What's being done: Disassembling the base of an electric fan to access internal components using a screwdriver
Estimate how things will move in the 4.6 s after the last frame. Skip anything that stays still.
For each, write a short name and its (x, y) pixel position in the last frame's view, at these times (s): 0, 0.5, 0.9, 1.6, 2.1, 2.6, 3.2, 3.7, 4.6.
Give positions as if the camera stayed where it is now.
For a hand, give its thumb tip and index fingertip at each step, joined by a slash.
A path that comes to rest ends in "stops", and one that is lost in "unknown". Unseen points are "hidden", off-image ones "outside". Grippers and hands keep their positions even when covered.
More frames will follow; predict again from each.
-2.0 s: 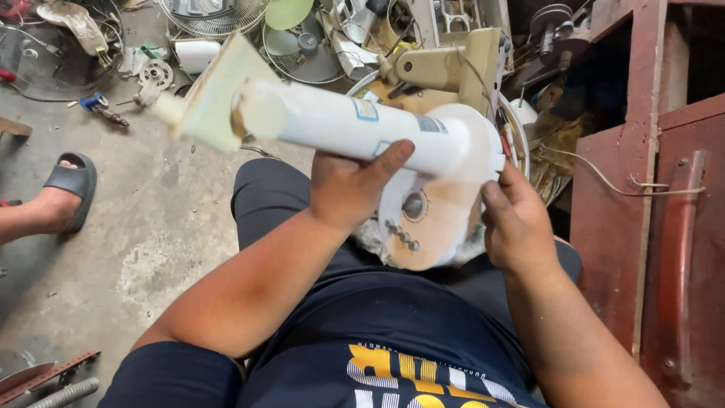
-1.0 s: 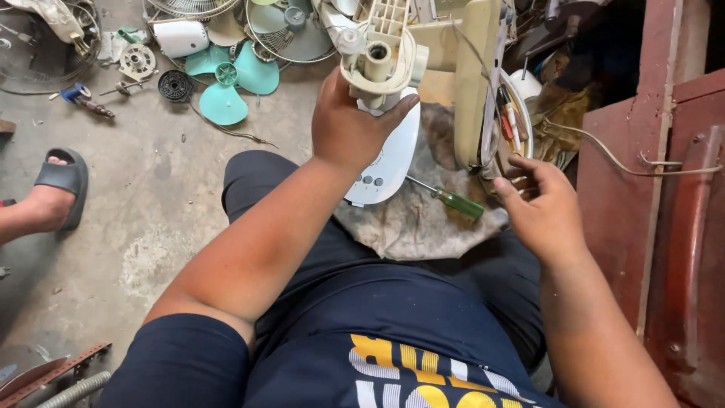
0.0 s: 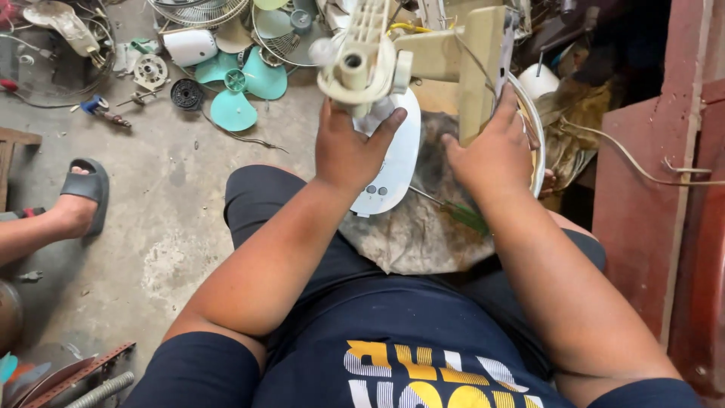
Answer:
white fan stand with base: (383, 127) (353, 109) (417, 87) (405, 33) (408, 64) (402, 73) (393, 87) stops
beige fan base with purple dial: (476, 66) (495, 65) (603, 69) (632, 105) (606, 116) (571, 139) (562, 162) (499, 187) (464, 167)
yellow-sleeved wire bundle: hidden hidden hidden hidden hidden (581, 35) (517, 31) (399, 127) (341, 159)
left hand: (397, 114)/(346, 80) (371, 91)/(323, 93) (434, 49)/(373, 24) outside (414, 24)/(348, 3) (399, 66)/(359, 22) (384, 86)/(329, 30) (390, 187)/(379, 154) (352, 163)/(353, 146)
right hand: (447, 144)/(513, 89) (474, 131)/(515, 116) (600, 126)/(599, 99) (624, 160)/(618, 137) (606, 165)/(599, 144) (576, 184)/(567, 150) (543, 213)/(564, 187) (519, 245)/(556, 213) (486, 223)/(518, 188)

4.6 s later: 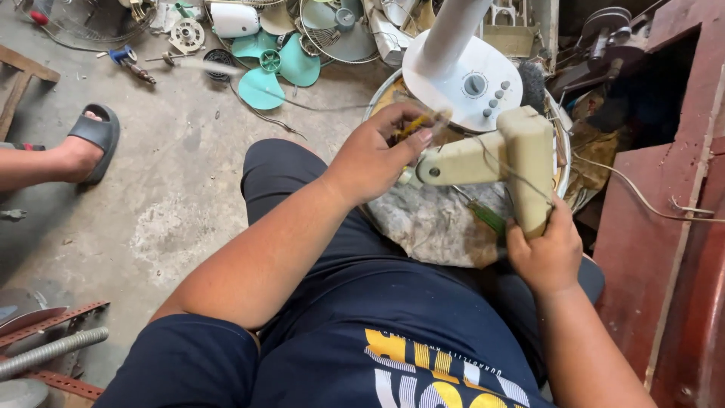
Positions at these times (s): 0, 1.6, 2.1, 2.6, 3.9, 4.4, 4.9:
beige fan base with purple dial: (512, 161) (493, 163) stops
yellow-sleeved wire bundle: (415, 125) (453, 201) (440, 195) (445, 195) (451, 205) (445, 210) (441, 207)
left hand: (428, 128)/(426, 116) (484, 205)/(465, 192) (459, 207)/(457, 180) (452, 201)/(448, 193) (444, 204)/(453, 198) (439, 212)/(447, 203) (435, 203)/(438, 202)

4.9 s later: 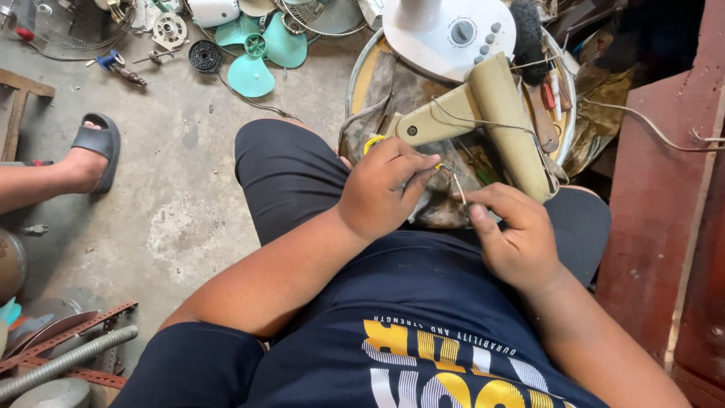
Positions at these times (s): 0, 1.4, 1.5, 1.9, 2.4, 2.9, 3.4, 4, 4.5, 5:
yellow-sleeved wire bundle: (438, 168) (403, 144) (411, 151) (399, 151) (412, 150) (412, 155) (420, 162) (411, 145) (413, 143) (439, 150)
left hand: (432, 164)/(435, 162) (412, 147)/(412, 140) (419, 159)/(423, 148) (421, 154)/(413, 156) (433, 154)/(422, 160) (439, 156)/(429, 158) (436, 168)/(440, 160) (413, 139)/(420, 148) (399, 125)/(418, 130) (438, 172)/(443, 157)
right hand: (468, 204)/(458, 200) (500, 214)/(493, 194) (520, 197)/(517, 177) (608, 172)/(603, 169) (522, 231)/(513, 246) (526, 245)/(530, 220) (452, 177)/(445, 153) (477, 158)/(484, 127) (462, 195)/(451, 188) (461, 191)/(449, 186)

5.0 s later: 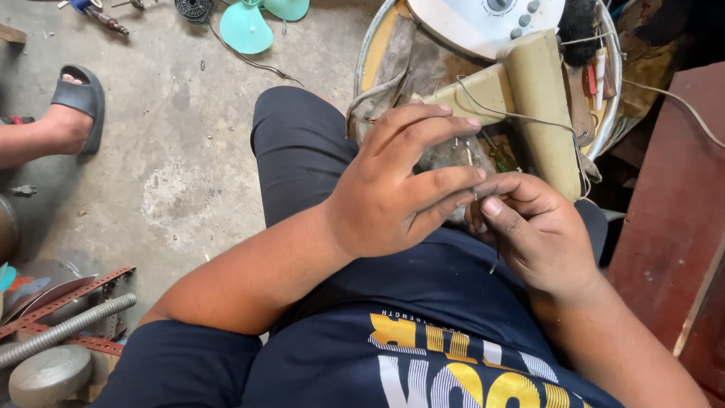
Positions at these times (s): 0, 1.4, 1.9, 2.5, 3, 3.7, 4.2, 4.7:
yellow-sleeved wire bundle: (467, 153) (453, 140) (453, 145) (466, 161) (454, 160) (457, 164) (458, 169) (460, 173)
left hand: (471, 195)/(477, 174) (467, 219)/(467, 207) (455, 222)/(449, 201) (461, 157)/(468, 150) (452, 157)/(448, 155) (452, 161)/(440, 169) (455, 164)/(444, 168) (456, 170)/(456, 167)
right hand: (488, 204)/(474, 195) (479, 195)/(472, 173) (466, 188)/(474, 177) (496, 173)/(482, 170) (487, 174)/(478, 169) (466, 185)/(483, 162) (466, 183)/(478, 163) (478, 178)/(480, 178)

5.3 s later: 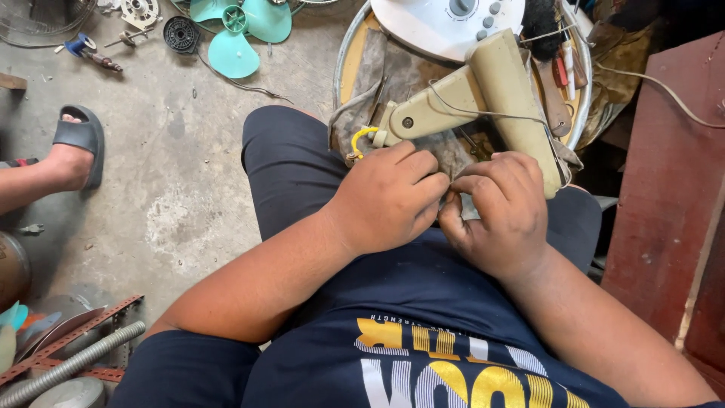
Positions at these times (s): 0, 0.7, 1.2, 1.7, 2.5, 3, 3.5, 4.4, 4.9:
right hand: (458, 186)/(457, 192) (460, 181)/(457, 177) (449, 178)/(453, 180) (449, 184)/(449, 185) (451, 187)/(459, 190) (447, 185)/(449, 182) (461, 175)/(453, 189) (457, 184)/(452, 187) (457, 183)/(455, 177)

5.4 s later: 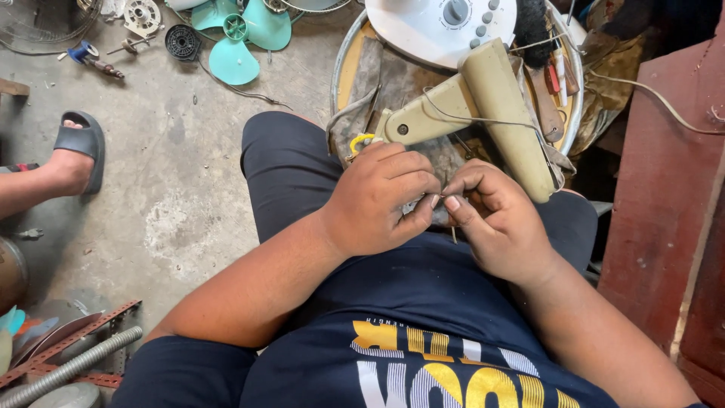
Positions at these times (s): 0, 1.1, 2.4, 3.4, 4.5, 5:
yellow-sleeved wire bundle: (437, 193) (435, 183) (439, 196) (409, 161) (421, 194) (417, 192)
left hand: (433, 190)/(433, 196) (434, 184)/(428, 188) (436, 203)/(436, 197) (420, 165)/(420, 161) (430, 198)/(430, 192) (429, 199)/(428, 199)
right hand: (453, 195)/(448, 197) (451, 181)/(450, 174) (451, 194)/(445, 186) (436, 162)/(438, 163) (439, 209)/(445, 198) (433, 215)/(439, 195)

